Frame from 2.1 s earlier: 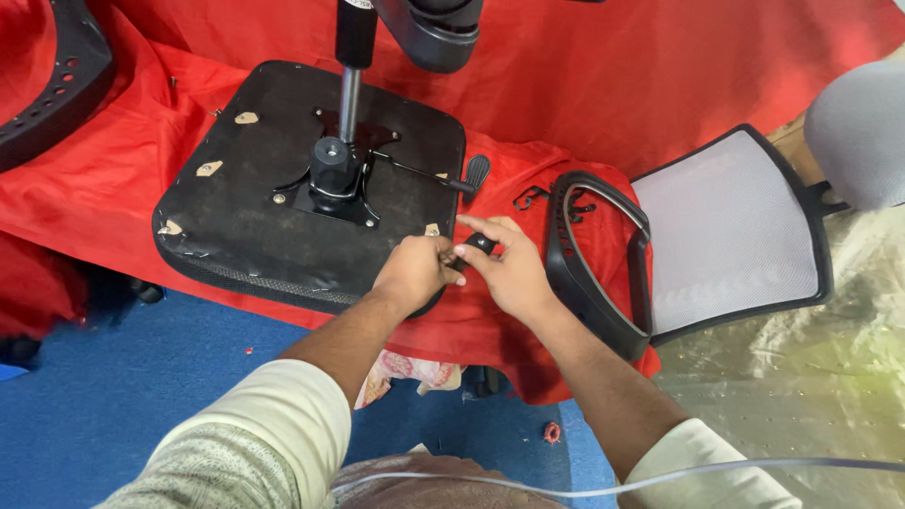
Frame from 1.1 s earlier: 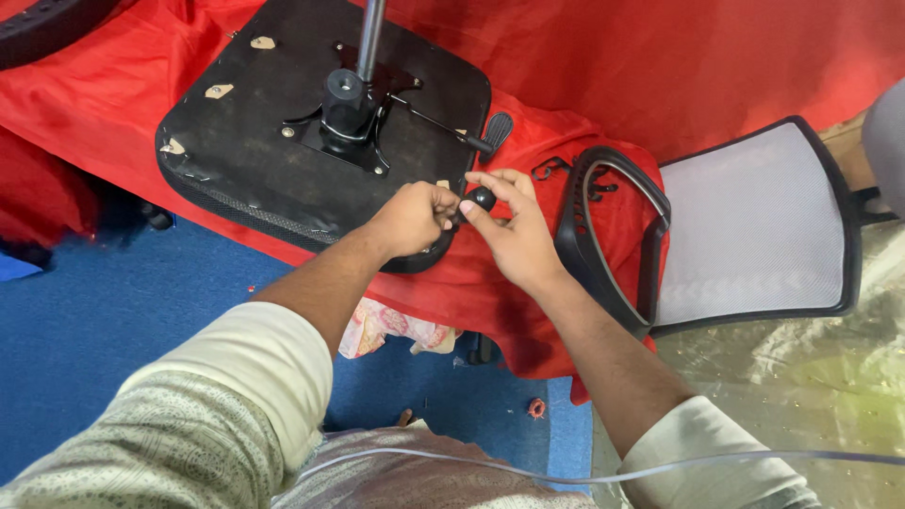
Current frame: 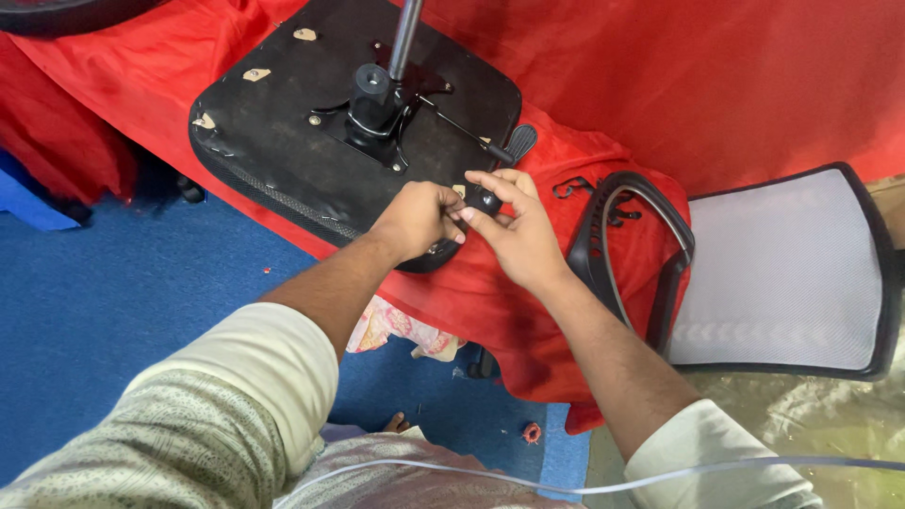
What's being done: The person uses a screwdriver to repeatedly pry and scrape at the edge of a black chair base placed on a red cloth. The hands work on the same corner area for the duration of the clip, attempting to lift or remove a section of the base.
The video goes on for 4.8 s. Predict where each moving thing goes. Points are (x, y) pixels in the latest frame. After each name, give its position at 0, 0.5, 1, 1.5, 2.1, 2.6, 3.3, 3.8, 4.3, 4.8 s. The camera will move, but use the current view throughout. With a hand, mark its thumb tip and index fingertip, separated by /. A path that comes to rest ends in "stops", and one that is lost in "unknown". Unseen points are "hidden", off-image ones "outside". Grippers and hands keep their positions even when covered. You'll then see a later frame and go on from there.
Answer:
black-handled screwdriver: (477, 205) (482, 205) (479, 201) (494, 200) (495, 208) (487, 200) (487, 199) (484, 202) stops
left hand: (457, 235)/(459, 221) (457, 229)/(467, 213) (462, 235)/(454, 213) (424, 234)/(441, 218) (417, 265)/(442, 248) (418, 265)/(439, 245) (421, 265)/(440, 246) (415, 265)/(435, 244) (416, 264)/(438, 251) (438, 255)/(447, 246)
right hand: (469, 215)/(469, 177) (480, 218)/(471, 173) (478, 213)/(466, 179) (491, 206)/(495, 168) (497, 214)/(500, 178) (482, 207)/(479, 176) (491, 202)/(487, 164) (484, 207)/(479, 164) (473, 211)/(469, 167) (475, 215)/(473, 175)

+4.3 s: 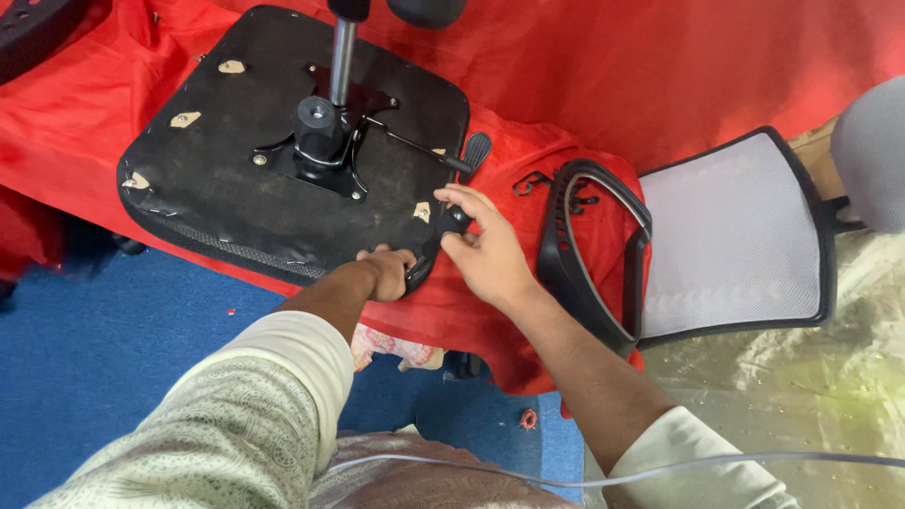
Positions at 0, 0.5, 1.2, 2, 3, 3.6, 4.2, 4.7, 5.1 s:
left hand: (395, 285)/(414, 267) (416, 275)/(424, 264) (426, 277)/(416, 270) (419, 275)/(415, 271) (431, 275)/(414, 254) (432, 272)/(416, 253) (428, 275)/(422, 255) (439, 267)/(436, 245) (435, 271)/(422, 251)
right hand: (446, 236)/(436, 194) (449, 239)/(441, 200) (433, 242)/(434, 206) (440, 238)/(445, 184) (433, 233)/(425, 201) (436, 235)/(430, 196) (428, 243)/(427, 201) (421, 244)/(424, 211) (426, 242)/(429, 211)

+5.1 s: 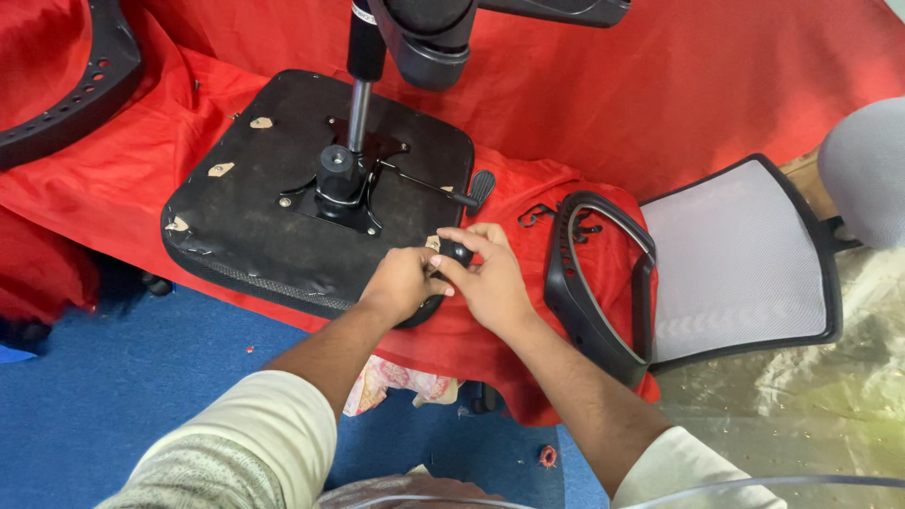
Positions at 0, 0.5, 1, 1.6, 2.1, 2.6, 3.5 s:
black-handled screwdriver: (450, 254) (460, 252) (465, 247) (471, 247) (474, 247) (482, 251) (482, 249)
left hand: (448, 291)/(435, 274) (447, 287)/(444, 272) (436, 280)/(444, 278) (445, 282)/(453, 260) (442, 277)/(454, 271) stops
right hand: (438, 264)/(440, 235) (449, 261)/(452, 225) (457, 255)/(456, 218) (462, 249)/(468, 218) (463, 250)/(469, 219) (472, 255)/(482, 224) (472, 248)/(486, 214)

